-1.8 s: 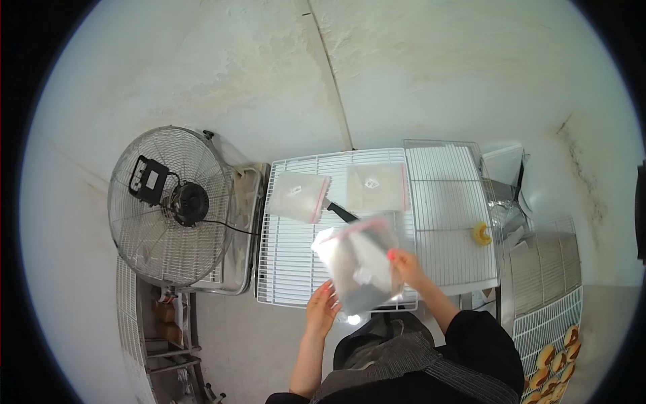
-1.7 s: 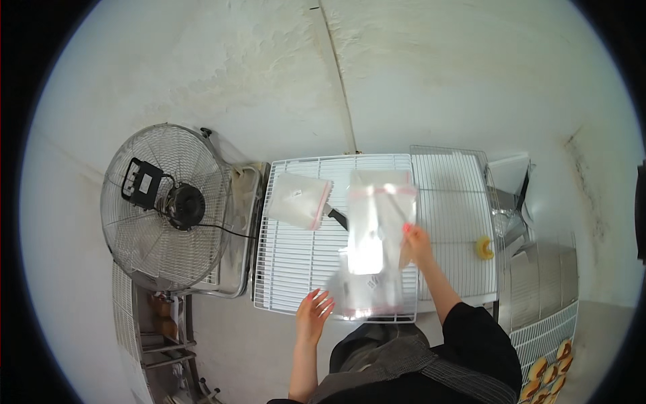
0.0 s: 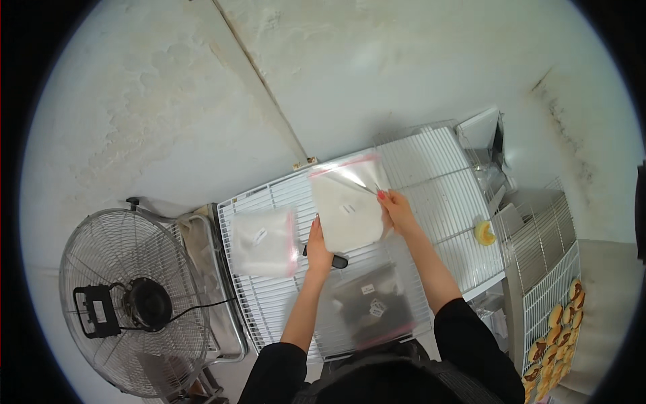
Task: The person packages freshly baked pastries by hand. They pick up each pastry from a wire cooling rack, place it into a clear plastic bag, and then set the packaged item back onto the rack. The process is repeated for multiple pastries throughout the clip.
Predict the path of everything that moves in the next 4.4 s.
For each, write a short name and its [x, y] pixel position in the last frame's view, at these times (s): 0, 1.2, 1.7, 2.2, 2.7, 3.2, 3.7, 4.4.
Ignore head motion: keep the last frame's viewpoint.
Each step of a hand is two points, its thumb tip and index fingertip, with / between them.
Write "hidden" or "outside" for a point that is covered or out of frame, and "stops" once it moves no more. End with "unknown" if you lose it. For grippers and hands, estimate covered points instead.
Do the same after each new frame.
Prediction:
stack of clear plastic bags: [373, 305] [368, 304] [374, 309] [502, 318] [531, 286] [542, 290] stops
round golden pastry: hidden hidden [530, 403] [530, 403] [546, 389] [549, 385] [586, 344] [585, 337]
left hand: [334, 234]/[326, 216] [341, 312]/[331, 300] [358, 309]/[358, 299] [492, 311]/[494, 302] [523, 280]/[519, 271] [534, 293]/[534, 287] [553, 297]/[551, 296] [557, 315]/[559, 308]
right hand: [381, 196]/[381, 203] [386, 296]/[402, 280] [394, 297]/[412, 276] [475, 361]/[474, 354] [518, 381]/[521, 387] [523, 381]/[526, 389] [556, 349]/[554, 342] [568, 336]/[570, 328]

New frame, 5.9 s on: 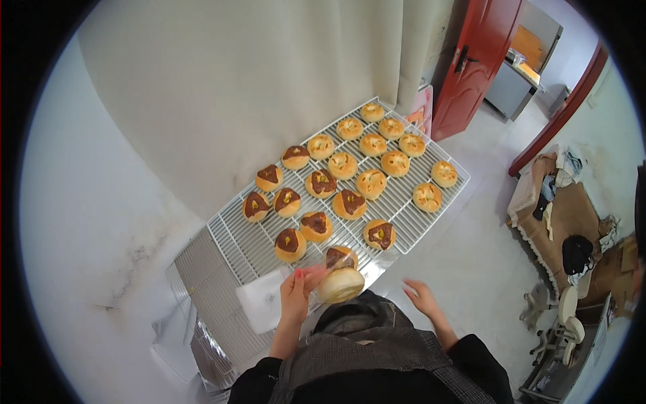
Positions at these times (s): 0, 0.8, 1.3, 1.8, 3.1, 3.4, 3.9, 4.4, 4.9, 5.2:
round golden pastry: [340, 286] [329, 308] [334, 301] [228, 227] stops
round golden pastry: [427, 197] [427, 197] [427, 197] [427, 197] [298, 268] [308, 278] [321, 300] [322, 297] [313, 267] [323, 270]
clear plastic bag: [333, 280] [331, 313] [334, 302] [228, 227] stops
clear plastic bag: hidden hidden hidden hidden [293, 300] [309, 291] [321, 294] [323, 298] [317, 266] [323, 265]
left hand: [297, 272]/[314, 268] [306, 323]/[318, 321] [323, 302]/[311, 303] [269, 292]/[253, 281] [284, 296]/[278, 287] [304, 300]/[289, 274] [300, 297]/[297, 285] [317, 304]/[309, 288] [291, 268]/[297, 257] [313, 256]/[317, 244]
right hand: [409, 294]/[406, 286] [351, 296]/[350, 298] [345, 283]/[336, 278] [391, 235]/[394, 224] [318, 283]/[314, 268] [326, 280]/[316, 267] [328, 278]/[322, 271] [339, 289]/[324, 280] [330, 255]/[331, 232] [323, 257]/[321, 242]

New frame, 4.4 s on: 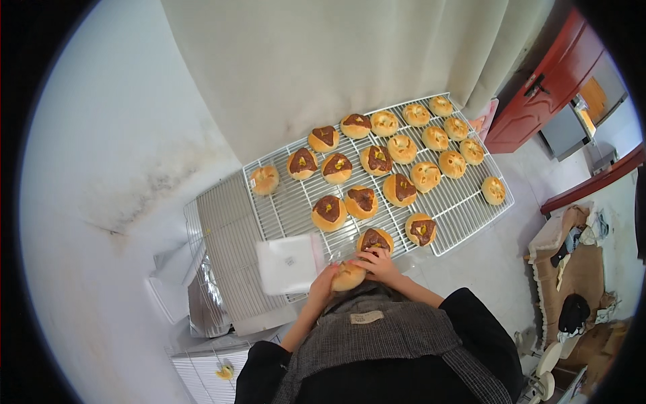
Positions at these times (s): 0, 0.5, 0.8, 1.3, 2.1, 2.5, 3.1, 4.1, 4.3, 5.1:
round golden pastry: [346, 276] [364, 248] [372, 253] [395, 272] [396, 269] [380, 250] [373, 254] [268, 191] stops
round golden pastry: [425, 176] [425, 176] [425, 176] [425, 176] [425, 176] [425, 176] [425, 176] [425, 176] [426, 174] [379, 237]
clear plastic bag: [345, 276] [361, 246] [366, 246] [395, 266] [397, 264] [377, 251] [373, 253] [270, 191] stops
clear plastic bag: hidden hidden hidden hidden hidden hidden hidden hidden [296, 266] [342, 285]
left hand: [337, 281]/[335, 263] [338, 242]/[345, 231] [363, 236]/[368, 223] [388, 254]/[394, 245] [367, 245]/[380, 241] [340, 253]/[348, 254] [346, 237]/[346, 232] [307, 284]/[299, 269] [294, 275]/[291, 273] [344, 269]/[342, 271]
right hand: [365, 272]/[355, 259] [386, 240]/[395, 217] [375, 240]/[378, 224] [419, 265]/[422, 253] [425, 270]/[419, 263] [408, 243]/[400, 245] [397, 234]/[397, 225] [431, 203]/[436, 191] [420, 190]/[430, 176] [391, 256]/[372, 234]

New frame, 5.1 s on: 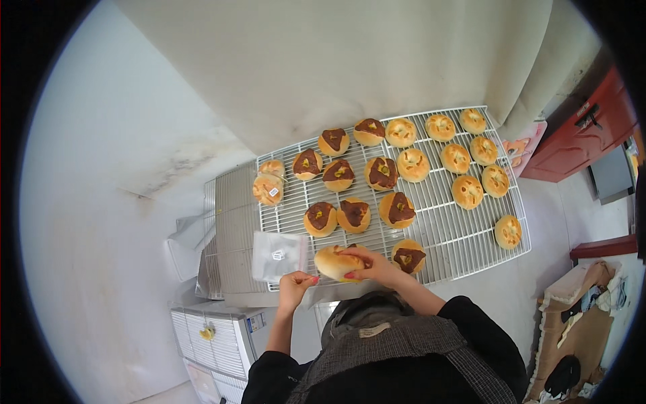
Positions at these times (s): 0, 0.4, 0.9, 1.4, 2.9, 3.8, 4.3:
round golden pastry: [338, 263] [332, 278] [334, 280] [347, 280] [359, 251] [279, 189] [279, 189]
round golden pastry: [413, 165] [413, 165] [413, 165] [413, 165] [413, 165] [431, 196] [363, 276]
clear plastic bag: [315, 290] [323, 285] [334, 276] [349, 274] [360, 249] [276, 188] [276, 188]
left hand: [314, 279]/[313, 279] [324, 293]/[317, 271] [327, 264]/[333, 249] [340, 257]/[354, 247] [350, 249]/[339, 241] [289, 271]/[285, 267] [311, 244]/[316, 237]
right hand: [351, 283]/[340, 256] [342, 277]/[334, 262] [338, 266]/[335, 253] [447, 350]/[450, 340] [385, 232]/[384, 223] [429, 206]/[441, 196] [385, 291]/[379, 269]

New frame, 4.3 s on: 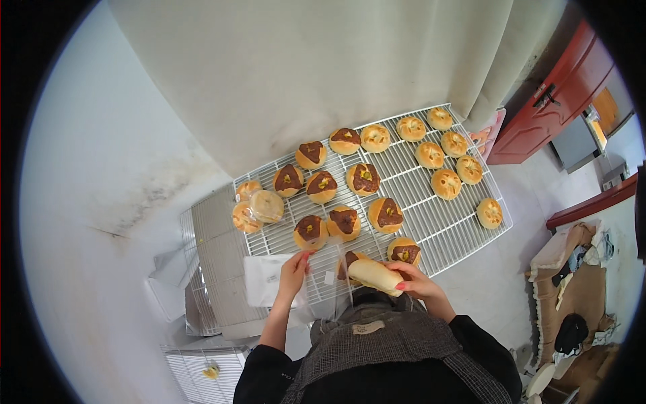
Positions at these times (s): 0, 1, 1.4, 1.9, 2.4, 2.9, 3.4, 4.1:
round golden pastry: [376, 276] [367, 261] [369, 273] [381, 265] [370, 263] [383, 257] [385, 256] [364, 270]
clear plastic bag: [325, 271] [360, 271] [363, 276] [374, 267] [367, 256] [383, 251] [384, 251] [362, 270]
left hand: [309, 259]/[311, 251] [357, 276]/[352, 250] [353, 265]/[352, 241] [366, 270]/[365, 246] [352, 241]/[361, 230] [374, 240]/[377, 233] [339, 231]/[361, 230] [327, 279]/[339, 279]
right hand: [396, 287]/[384, 268] [368, 262]/[380, 245] [360, 269]/[372, 250] [370, 249]/[384, 239] [377, 248]/[377, 230] [418, 238]/[420, 236] [420, 256]/[411, 247] [396, 264]/[391, 264]

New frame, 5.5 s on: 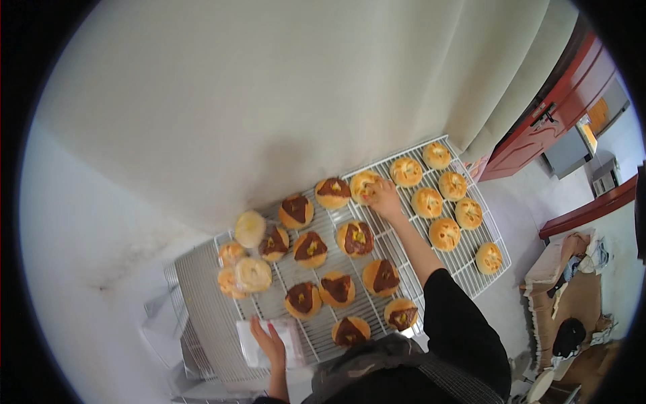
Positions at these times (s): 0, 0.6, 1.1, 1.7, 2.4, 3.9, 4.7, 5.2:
round golden pastry: [489, 259] [489, 259] [489, 259] [489, 259] [483, 257] [391, 382] [407, 358] [401, 368]
round golden pastry: [365, 187] [386, 236] stops
round golden pastry: [406, 172] [403, 172] [406, 212] stops
round golden pastry: [452, 185] [452, 185] [452, 185] [457, 199] [461, 211] stops
clear plastic bag: hidden hidden hidden hidden [365, 337] [387, 365] [407, 345] [397, 357]
left hand: [270, 324]/[258, 316] [281, 357]/[276, 347] [276, 346]/[275, 338] [296, 348]/[296, 343] [356, 325]/[356, 328] [361, 349]/[372, 333] [365, 334]/[383, 322] [362, 370]/[370, 344]
right hand: [367, 199]/[371, 184] [395, 172]/[403, 170] [423, 162]/[436, 149] [456, 200]/[464, 198] [473, 266]/[483, 251] [384, 361]/[383, 350] [439, 336]/[434, 326] [435, 332]/[429, 326]

